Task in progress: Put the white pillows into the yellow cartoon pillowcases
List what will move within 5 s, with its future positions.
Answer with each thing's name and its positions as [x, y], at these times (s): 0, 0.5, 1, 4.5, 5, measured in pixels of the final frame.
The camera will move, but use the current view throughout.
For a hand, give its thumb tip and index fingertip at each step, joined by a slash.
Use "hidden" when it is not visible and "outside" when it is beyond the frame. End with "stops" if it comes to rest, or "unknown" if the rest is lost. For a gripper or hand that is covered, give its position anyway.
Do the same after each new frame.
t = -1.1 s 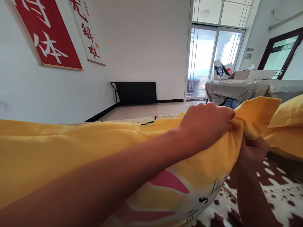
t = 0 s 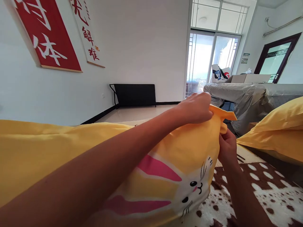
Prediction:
yellow bunny pillowcase: [133, 170] [127, 171] [133, 166] [91, 83] [86, 87]
left hand: [212, 114]/[207, 113] [225, 101]/[228, 105] [197, 86]/[190, 90] outside unknown
right hand: [214, 130]/[212, 129] [211, 131]/[208, 136] [196, 135]/[197, 144] [184, 20]/[194, 45] unknown

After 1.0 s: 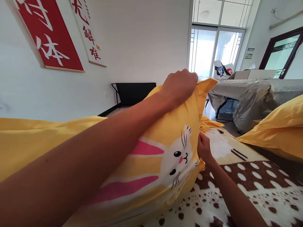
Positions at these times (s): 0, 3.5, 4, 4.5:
yellow bunny pillowcase: [133, 164] [86, 82] [81, 86] [74, 91]
right hand: [195, 133]/[197, 142] [180, 12]/[191, 40] unknown

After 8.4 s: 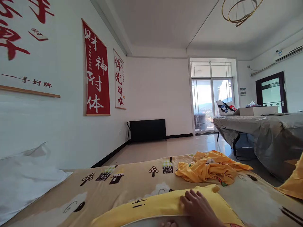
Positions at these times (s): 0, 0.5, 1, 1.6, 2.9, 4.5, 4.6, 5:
yellow bunny pillowcase: [163, 207] [168, 199] [165, 203] [162, 205] [157, 210] [163, 206] [165, 203] [169, 202]
white pillow: [151, 223] [161, 220] [171, 217] outside outside outside outside [170, 224]
right hand: [189, 213]/[183, 207] [211, 196]/[205, 197] unknown

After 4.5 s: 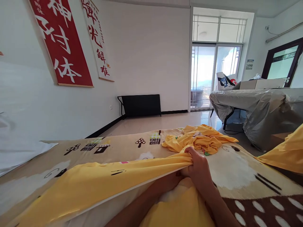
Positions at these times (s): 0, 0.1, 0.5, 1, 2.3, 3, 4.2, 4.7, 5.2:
yellow bunny pillowcase: [123, 183] [124, 181] [128, 180] [120, 188] [127, 185] [126, 187] [127, 189] [124, 190] [123, 190]
white pillow: [111, 208] [116, 205] [122, 205] [110, 218] outside outside outside stops
left hand: [188, 175]/[192, 167] [187, 177]/[192, 167] [190, 187]/[198, 186] [187, 185]/[194, 175] [186, 178]/[193, 164] [186, 173]/[191, 166] [188, 175]/[193, 174] [185, 176]/[194, 169] [188, 180]/[195, 168]
right hand: [191, 167]/[184, 156] [190, 167]/[183, 156] [193, 167]/[184, 155] [199, 170]/[186, 156] [194, 167]/[187, 157] [194, 166]/[184, 155] [193, 166]/[186, 157] [194, 170]/[186, 160] [194, 170]/[186, 161]

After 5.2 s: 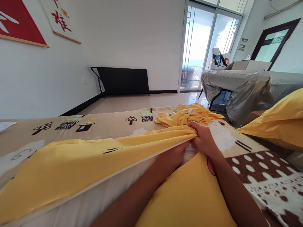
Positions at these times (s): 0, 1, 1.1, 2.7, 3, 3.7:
yellow bunny pillowcase: [123, 161] [121, 162] [120, 161] [117, 164] [114, 170] [119, 172]
white pillow: [92, 201] [96, 198] [96, 198] hidden hidden [105, 202]
left hand: [189, 146]/[195, 137] [182, 142]/[183, 133] [182, 141]/[182, 133] unknown
right hand: [194, 138]/[186, 132] [190, 140]/[181, 134] [189, 140]/[181, 134] [184, 144]/[184, 148] [194, 145]/[187, 146] unknown

